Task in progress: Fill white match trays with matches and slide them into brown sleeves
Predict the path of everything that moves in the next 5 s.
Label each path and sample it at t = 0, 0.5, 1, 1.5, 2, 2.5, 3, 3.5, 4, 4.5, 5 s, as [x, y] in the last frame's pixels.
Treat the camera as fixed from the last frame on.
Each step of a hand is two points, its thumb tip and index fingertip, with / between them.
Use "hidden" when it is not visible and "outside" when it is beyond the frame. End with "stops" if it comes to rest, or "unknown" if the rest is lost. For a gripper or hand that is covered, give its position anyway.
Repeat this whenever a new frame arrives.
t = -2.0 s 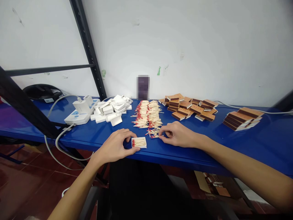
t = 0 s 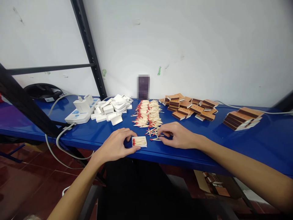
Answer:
right hand: [161, 138]/[161, 139] [159, 137]/[159, 137] [160, 135]/[159, 137] [162, 132]/[163, 133] [162, 131]/[164, 132] [164, 128]/[165, 129] [160, 134]/[161, 137] [158, 137]/[159, 139] [161, 145]/[161, 147] [159, 137]/[155, 140] [157, 139]/[155, 142]

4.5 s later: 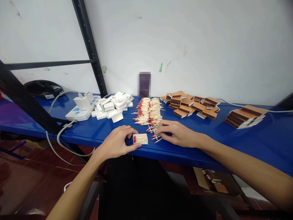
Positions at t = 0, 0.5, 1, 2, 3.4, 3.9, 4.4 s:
right hand: [160, 134]/[155, 137] [158, 137]/[156, 139] [158, 136]/[158, 138] [158, 139]/[162, 138] [158, 132]/[160, 134] [161, 135]/[164, 137] [153, 132]/[154, 133]

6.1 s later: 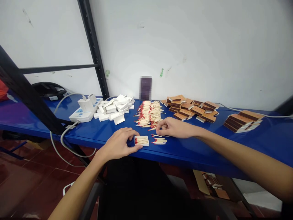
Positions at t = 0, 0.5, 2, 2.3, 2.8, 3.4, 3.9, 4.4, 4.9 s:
small bunch of red-tipped matches: [160, 141] [160, 141] [155, 137] [155, 137] [155, 136] [142, 139] [142, 140] hidden hidden
right hand: [158, 134]/[159, 136] [172, 135]/[173, 136] [159, 140]/[161, 138] [159, 140]/[160, 138] [159, 140]/[159, 137] [146, 143]/[146, 139] [144, 142]/[142, 142] [148, 140]/[146, 138] [145, 140]/[144, 141]

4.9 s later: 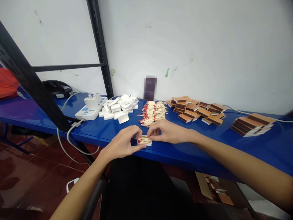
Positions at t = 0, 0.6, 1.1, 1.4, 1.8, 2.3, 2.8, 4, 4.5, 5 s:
left hand: [146, 145]/[139, 140] [144, 145]/[145, 140] [140, 137]/[145, 138] [143, 135]/[148, 130] [141, 140]/[142, 130] [139, 142]/[139, 134] [139, 141]/[141, 139] [138, 142]/[141, 138] [140, 145]/[143, 131] [146, 142]/[145, 134]
right hand: [150, 139]/[148, 140] [148, 142]/[148, 139] [146, 139]/[147, 139] [149, 133]/[151, 134] [148, 142]/[146, 135] [148, 141]/[144, 135] [148, 142]/[144, 138] [148, 144]/[138, 141] [167, 125]/[165, 125] [164, 131]/[165, 134]

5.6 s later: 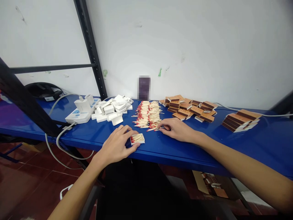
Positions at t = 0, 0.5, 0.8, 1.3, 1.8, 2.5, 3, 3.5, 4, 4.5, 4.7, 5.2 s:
small bunch of red-tipped matches: [153, 130] [153, 133] [152, 134] [152, 134] [153, 135] [158, 135] stops
right hand: [161, 129]/[159, 130] [159, 133]/[160, 134] [158, 135]/[161, 136] [154, 132]/[156, 134] [148, 135]/[150, 134] [153, 132]/[155, 134] [156, 132]/[163, 137] [158, 126]/[158, 127] [158, 129]/[155, 131] [156, 133]/[158, 137] [158, 133]/[159, 137] [158, 138]/[156, 134]

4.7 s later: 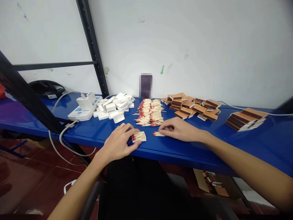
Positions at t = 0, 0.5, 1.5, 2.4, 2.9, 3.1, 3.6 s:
small bunch of red-tipped matches: [158, 134] [159, 133] [153, 132] [150, 129] [149, 128] [141, 135] [138, 136]
right hand: [160, 131]/[161, 135] [160, 136]/[158, 132] [154, 134]/[158, 135] [155, 131]/[154, 131] [151, 132]/[154, 132] [145, 136]/[148, 135] [141, 138]/[142, 137]

